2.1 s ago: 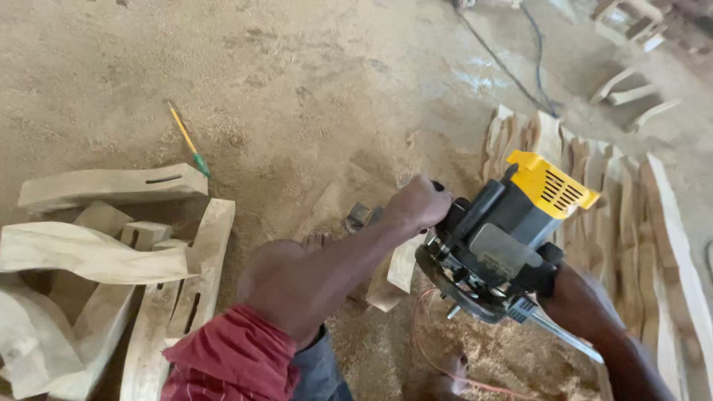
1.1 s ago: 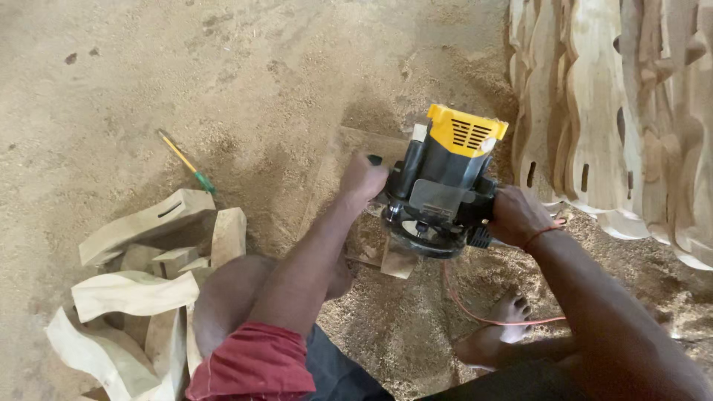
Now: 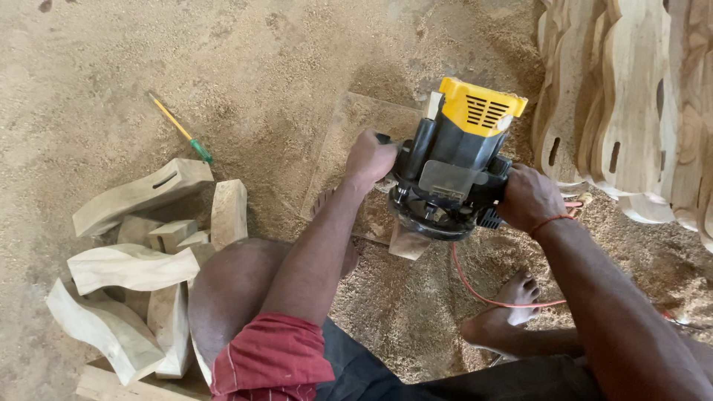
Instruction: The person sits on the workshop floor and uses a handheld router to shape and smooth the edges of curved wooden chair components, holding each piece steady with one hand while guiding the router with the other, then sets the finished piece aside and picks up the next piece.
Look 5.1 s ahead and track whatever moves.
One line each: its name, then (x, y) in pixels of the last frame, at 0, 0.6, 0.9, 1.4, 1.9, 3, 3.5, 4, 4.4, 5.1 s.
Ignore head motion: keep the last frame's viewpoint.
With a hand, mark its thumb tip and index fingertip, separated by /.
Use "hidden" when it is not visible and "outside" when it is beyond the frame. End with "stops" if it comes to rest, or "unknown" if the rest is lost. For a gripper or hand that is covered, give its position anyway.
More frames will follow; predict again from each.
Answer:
yellow and black handheld router: (455, 159) (459, 163) (458, 163) (458, 164) (460, 166) (468, 164) (468, 163) stops
left hand: (403, 147)/(385, 144) (398, 154)/(385, 143) (399, 155)/(387, 143) (395, 160)/(385, 145) (396, 162)/(386, 146) (406, 159)/(391, 145) (408, 159)/(390, 144) (407, 160)/(390, 144) (410, 159)/(392, 145) (412, 158)/(399, 148)
right hand: (497, 196)/(505, 195) (497, 202)/(503, 194) (493, 202)/(504, 195) (492, 203)/(505, 195) (488, 205)/(504, 197) (480, 195)/(495, 190) (483, 197)/(497, 190) (485, 194)/(505, 191) (485, 196)/(503, 186) (491, 194)/(513, 186)

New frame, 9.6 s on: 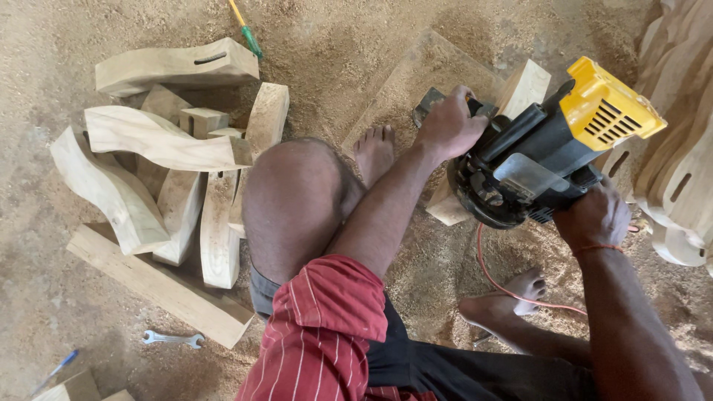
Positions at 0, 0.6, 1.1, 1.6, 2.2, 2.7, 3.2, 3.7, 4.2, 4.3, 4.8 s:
yellow and black handheld router: (544, 145) (536, 149) (528, 150) (525, 151) stops
left hand: (482, 124)/(466, 94) (478, 123)/(468, 101) (466, 122)/(463, 104) (464, 124)/(460, 102) stops
right hand: (547, 190)/(568, 174) (547, 188)/(565, 180) (544, 190)/(561, 180) (543, 194)/(557, 190) (544, 194)/(557, 185) stops

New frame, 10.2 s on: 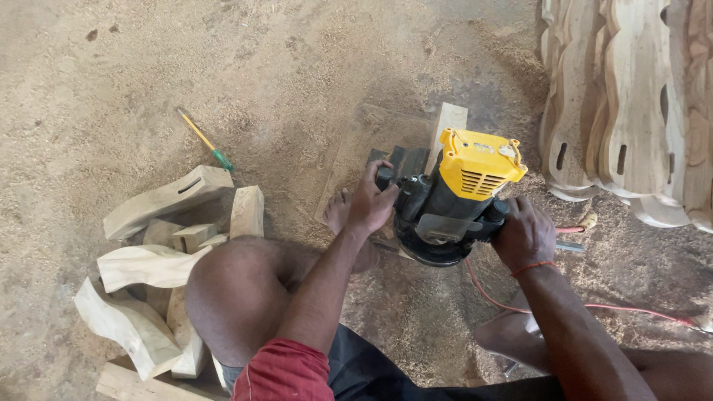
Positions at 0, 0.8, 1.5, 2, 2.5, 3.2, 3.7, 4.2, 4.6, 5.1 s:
left hand: (396, 188)/(392, 169) (396, 188)/(390, 167) (396, 191)/(392, 170) (395, 190)/(391, 169) (397, 190)/(392, 169) (398, 192)/(394, 171) (397, 192)/(393, 172) (401, 184)/(394, 165) (400, 180)/(392, 159) (401, 175)/(391, 160)
right hand: (496, 223)/(505, 213) (495, 223)/(505, 212) (495, 224)/(505, 214) (496, 224)/(505, 214) (496, 224)/(507, 215) (498, 226)/(507, 213) (498, 225)/(507, 216) (495, 222)/(503, 208) (499, 219)/(502, 198) (487, 214)/(487, 196)

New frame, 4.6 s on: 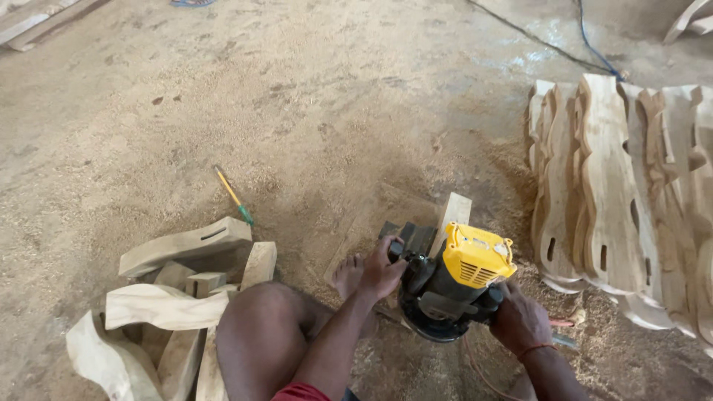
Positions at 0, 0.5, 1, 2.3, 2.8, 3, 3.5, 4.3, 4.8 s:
yellow and black handheld router: (455, 281) (449, 278) (450, 280) (457, 267) (459, 271) (459, 277) (453, 300) (459, 269) (452, 300)
left hand: (406, 260)/(401, 241) (407, 256)/(399, 241) (402, 257)/(394, 252) (405, 245)/(398, 242) (407, 250)/(403, 247) (402, 256)/(401, 253) (395, 272)/(391, 272) (408, 246)/(402, 245) (393, 273)/(393, 266)
right hand: (494, 310)/(496, 290) (482, 303)/(483, 286) (488, 309)/(487, 296) (494, 308)/(499, 300) (497, 310)/(502, 304) (494, 314)/(495, 303) (491, 331)/(492, 327) (497, 313)/(500, 304) (487, 334)/(495, 333)

